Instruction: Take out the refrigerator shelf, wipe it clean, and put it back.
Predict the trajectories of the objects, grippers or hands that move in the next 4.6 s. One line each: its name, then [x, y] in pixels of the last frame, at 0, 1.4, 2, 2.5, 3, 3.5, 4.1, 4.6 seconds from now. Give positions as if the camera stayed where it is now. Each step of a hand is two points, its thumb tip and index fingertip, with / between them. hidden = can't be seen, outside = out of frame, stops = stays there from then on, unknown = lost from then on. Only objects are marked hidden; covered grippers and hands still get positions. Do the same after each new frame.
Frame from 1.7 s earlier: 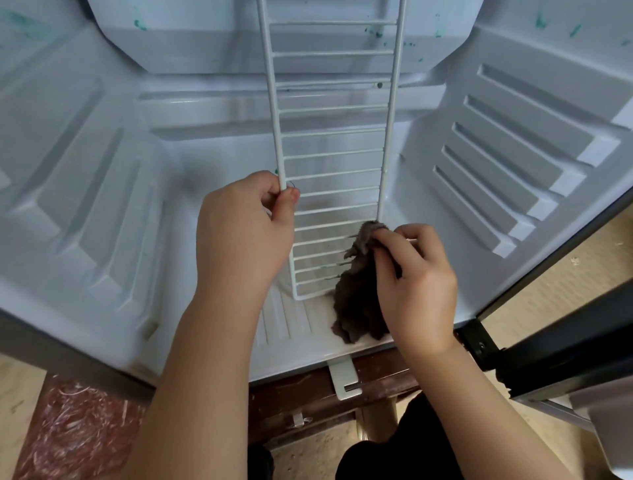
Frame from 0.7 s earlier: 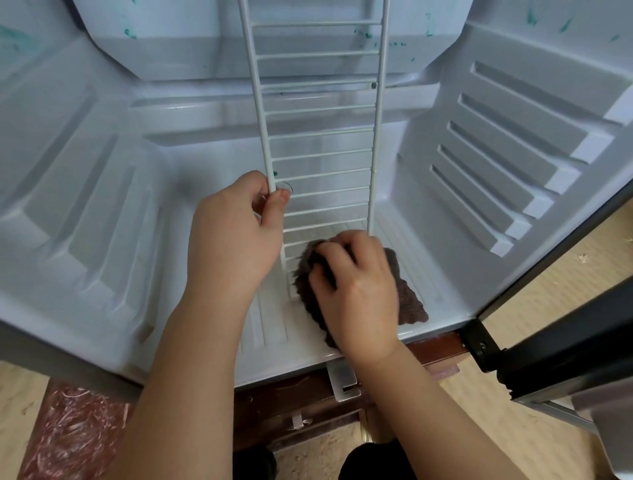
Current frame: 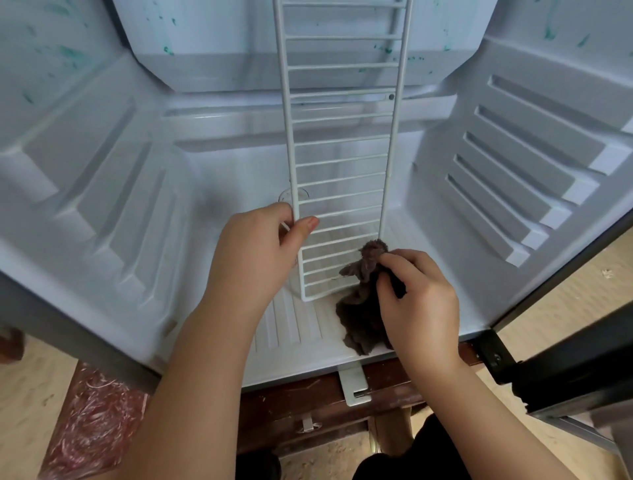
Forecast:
white wire refrigerator shelf: [341, 146] [337, 148] [336, 149] [334, 150] [334, 151] [335, 152] [327, 127] [292, 86]
dark brown cloth: [365, 300] [368, 311] [377, 302] [378, 305] [374, 320] [407, 302] [390, 252] [306, 249]
left hand: [314, 212]/[297, 240] [308, 214]/[301, 228] [304, 211]/[299, 224] [298, 213]/[291, 228] [301, 215]/[298, 231] [302, 216]/[301, 233] [271, 234]/[295, 242] [253, 178]/[270, 191]
right hand: [386, 272]/[377, 254] [387, 278]/[381, 264] [316, 291]/[312, 285] [316, 296]/[315, 294] [391, 299]/[378, 282] [391, 313]/[405, 257] [404, 261]/[389, 228] [316, 257]/[296, 263]

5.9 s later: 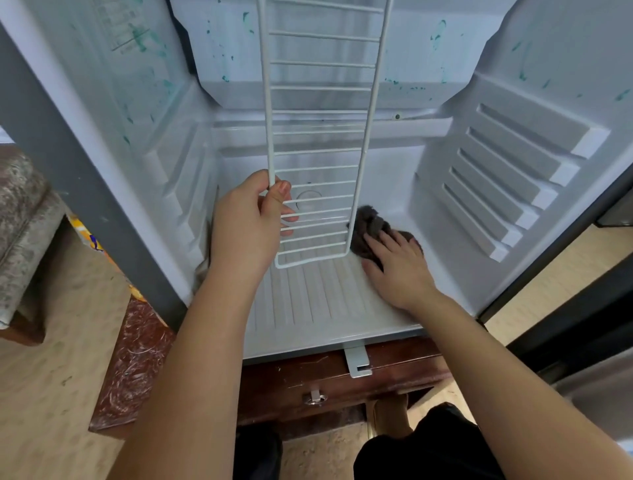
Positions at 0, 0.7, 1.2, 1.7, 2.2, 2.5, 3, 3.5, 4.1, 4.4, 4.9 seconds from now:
white wire refrigerator shelf: [318, 119] [311, 116] [330, 117] [329, 119] [333, 125] [343, 125] [315, 118] [317, 127] [326, 143] [350, 166] [358, 158]
dark brown cloth: [374, 233] [272, 311] [391, 261] [382, 409] [378, 353] [372, 459] [408, 311] [385, 271] [389, 290] [386, 299] [386, 299]
left hand: [279, 180]/[292, 191] [279, 166]/[293, 177] [289, 179]/[304, 191] [287, 185]/[300, 201] [287, 185]/[299, 203] [288, 186]/[298, 206] [272, 177]/[284, 196] [276, 186]/[290, 204] [285, 221]/[300, 237] [302, 237]/[314, 252] [320, 205]/[310, 185]
right hand: [363, 256]/[366, 233] [289, 323]/[266, 323] [414, 280]/[399, 267] [391, 395]/[367, 384] [379, 392]/[372, 386] [394, 369]/[377, 367] [470, 245]/[454, 232] [376, 281]/[391, 248] [379, 292]/[382, 273] [392, 247]/[381, 232] [400, 224]/[393, 228]

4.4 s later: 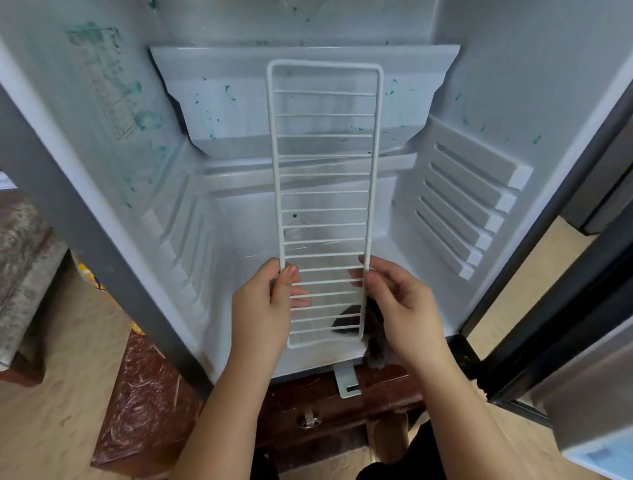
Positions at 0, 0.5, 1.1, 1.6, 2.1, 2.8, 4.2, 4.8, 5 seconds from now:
white wire refrigerator shelf: [324, 203] [329, 198] [278, 206] [277, 202] [297, 196] [306, 199] [321, 219] stops
dark brown cloth: [368, 323] [368, 323] [368, 323] [368, 323] [368, 323] [356, 171] [359, 156] [315, 151] [377, 168]
left hand: [286, 267]/[298, 281] [299, 239]/[290, 221] [311, 229]/[297, 196] [305, 230]/[306, 205] [275, 220]/[288, 218] [280, 215]/[296, 210] [288, 215]/[299, 217] stops
right hand: [367, 272]/[356, 260] [370, 253]/[363, 257] [320, 285]/[315, 278] [305, 288]/[313, 287] [337, 287]/[345, 266] [351, 189]/[362, 143] [381, 150]/[361, 130] [328, 124]/[309, 100] [397, 144]/[391, 108]

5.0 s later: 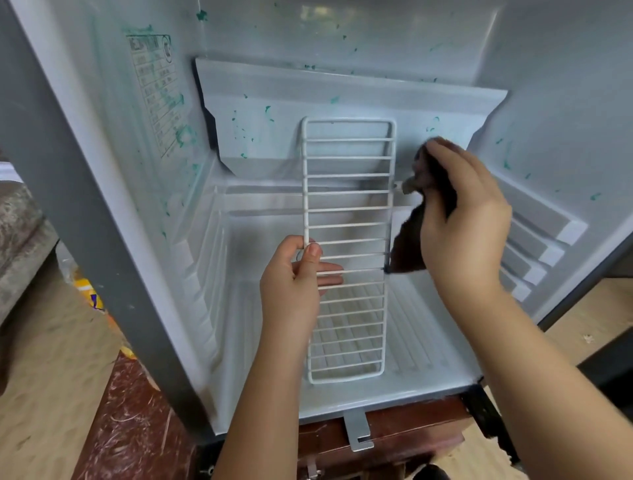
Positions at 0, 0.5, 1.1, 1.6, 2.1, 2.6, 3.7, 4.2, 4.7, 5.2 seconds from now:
white wire refrigerator shelf: [347, 250] [347, 240] [348, 236] [348, 226] [349, 225] [339, 226] [303, 189] [314, 226] [311, 229] [305, 227]
dark brown cloth: [423, 208] [357, 317] [312, 347] [395, 348] [360, 352] [410, 330] outside outside [424, 379] [377, 279]
left hand: [313, 245]/[323, 249] [314, 241]/[322, 253] [315, 243]/[325, 256] [328, 271]/[332, 273] [319, 264]/[329, 274] [309, 266]/[321, 267] [283, 240]/[293, 244] [288, 289]/[299, 292] [288, 290]/[300, 294] [287, 280]/[298, 286]
right hand: [439, 183]/[436, 146] [361, 312]/[347, 301] [321, 358]/[296, 337] [394, 326]/[389, 309] [362, 364]/[340, 351] [406, 331]/[407, 298] [368, 479]/[347, 456] [380, 466]/[356, 450] [432, 378]/[430, 342] [372, 291]/[369, 265]

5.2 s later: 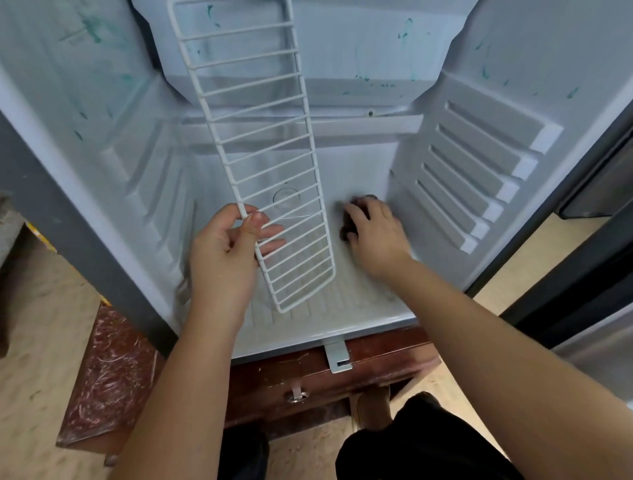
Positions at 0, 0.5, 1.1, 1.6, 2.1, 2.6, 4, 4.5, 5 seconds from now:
white wire refrigerator shelf: [269, 155] [270, 158] [273, 165] [278, 159] [277, 154] [321, 150] [298, 165] stops
dark brown cloth: [354, 216] [393, 263] [403, 311] [365, 311] [347, 288] [381, 306] [375, 296] [369, 243] [331, 201]
left hand: [255, 214]/[266, 218] [255, 217]/[266, 219] [256, 220]/[269, 225] [262, 218]/[272, 224] [267, 216]/[280, 220] [310, 217]/[319, 218] [268, 209]/[277, 209] [266, 206]/[274, 205] [263, 205]/[272, 203]
right hand: [352, 230]/[348, 204] [391, 273]/[383, 258] [398, 332]/[390, 305] [372, 320]/[355, 298] [321, 294]/[348, 240] [289, 261]/[318, 218] [357, 263]/[368, 240] [381, 192]/[380, 177] [328, 194]/[345, 188]

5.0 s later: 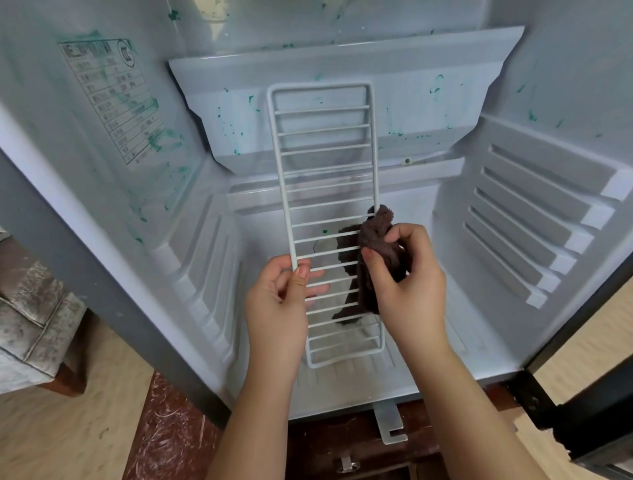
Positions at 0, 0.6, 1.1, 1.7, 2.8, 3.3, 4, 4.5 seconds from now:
white wire refrigerator shelf: [332, 224] [334, 218] [391, 281] [386, 303] [363, 333] [358, 331] [349, 334] [349, 336]
dark brown cloth: [370, 262] [366, 230] [396, 377] [465, 358] [395, 312] [358, 307] [388, 300] [390, 306]
left hand: [302, 263]/[311, 262] [300, 262]/[310, 252] [342, 283]/[358, 283] [331, 286]/[348, 294] [365, 415]/[313, 323] [359, 396]/[309, 311] [353, 392]/[307, 310] [356, 391]/[307, 309]
right hand: [367, 250]/[384, 246] [360, 191]/[377, 188] [387, 345]/[403, 349] [469, 307]/[487, 311] [415, 330]/[410, 293] [361, 311]/[352, 297] [402, 295]/[388, 286] [405, 308]/[388, 296]

